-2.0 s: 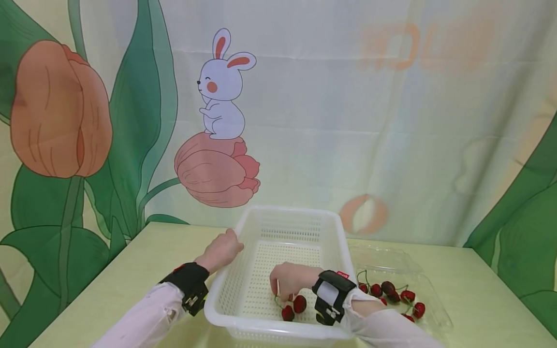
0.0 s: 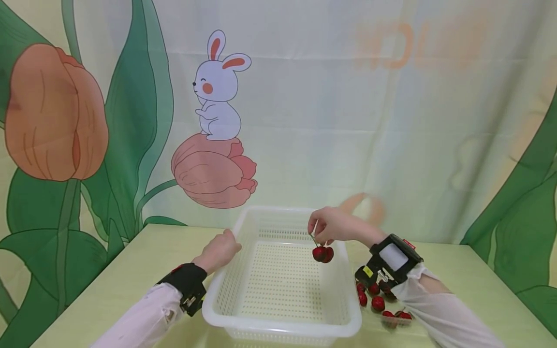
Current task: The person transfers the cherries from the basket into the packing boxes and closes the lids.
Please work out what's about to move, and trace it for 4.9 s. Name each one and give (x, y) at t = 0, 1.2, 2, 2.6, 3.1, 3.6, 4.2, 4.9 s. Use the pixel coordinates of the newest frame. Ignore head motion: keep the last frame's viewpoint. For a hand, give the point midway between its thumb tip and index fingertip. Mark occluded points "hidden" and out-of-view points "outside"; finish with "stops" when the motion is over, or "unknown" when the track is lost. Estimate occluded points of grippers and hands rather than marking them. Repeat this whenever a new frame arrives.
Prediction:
pair of red cherries: (323, 254) (367, 262) (386, 288) (394, 298) (396, 303) hidden hidden hidden
right hand: (305, 230) (344, 236) (360, 259) (367, 270) (368, 275) (361, 264) (331, 259) (322, 260)

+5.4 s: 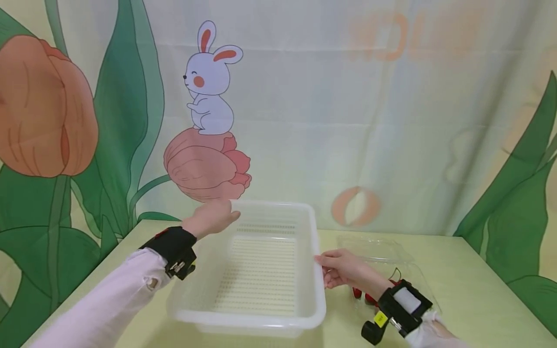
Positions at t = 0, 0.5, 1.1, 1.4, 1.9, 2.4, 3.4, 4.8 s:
white plastic basket: (255, 269) (247, 267) (247, 267) (247, 267) (246, 266) (230, 265) (178, 257) (145, 256)
clear clamshell cherry box: (384, 288) (384, 288) (384, 288) (384, 288) (384, 288) (376, 286) (333, 286) (302, 286)
left hand: (233, 214) (264, 230) (296, 238) (299, 243) (298, 243) (287, 242) (245, 239) (221, 225)
right hand: (304, 253) (307, 250) (353, 247) (382, 254) (400, 264) (390, 269) (349, 267) (322, 265)

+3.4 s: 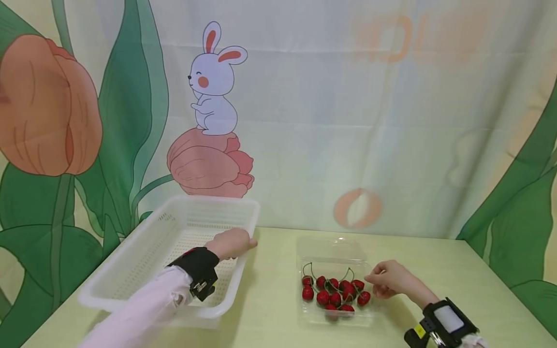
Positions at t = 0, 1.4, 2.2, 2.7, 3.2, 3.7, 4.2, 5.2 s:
white plastic basket: (181, 257) (148, 255) stops
clear clamshell cherry box: (335, 287) (305, 287) (304, 287) (304, 287) (305, 286) (304, 285) (303, 282) (299, 277)
left hand: (247, 239) (224, 225) (266, 250) (264, 275) (264, 276) (263, 275) (263, 271) (259, 262)
right hand: (351, 268) (325, 266) (326, 266) (325, 267) (327, 251) (323, 242) stops

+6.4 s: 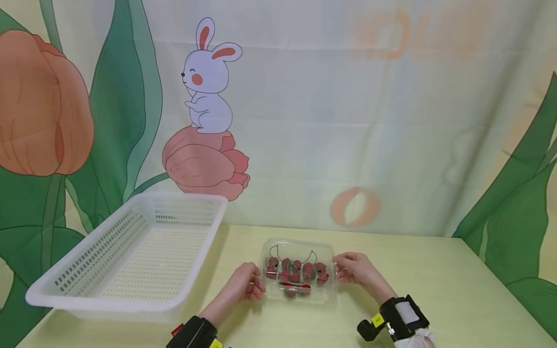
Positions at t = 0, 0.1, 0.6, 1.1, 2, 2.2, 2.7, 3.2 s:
right hand: (321, 250) (321, 249) (321, 248) (321, 248) (322, 267) stops

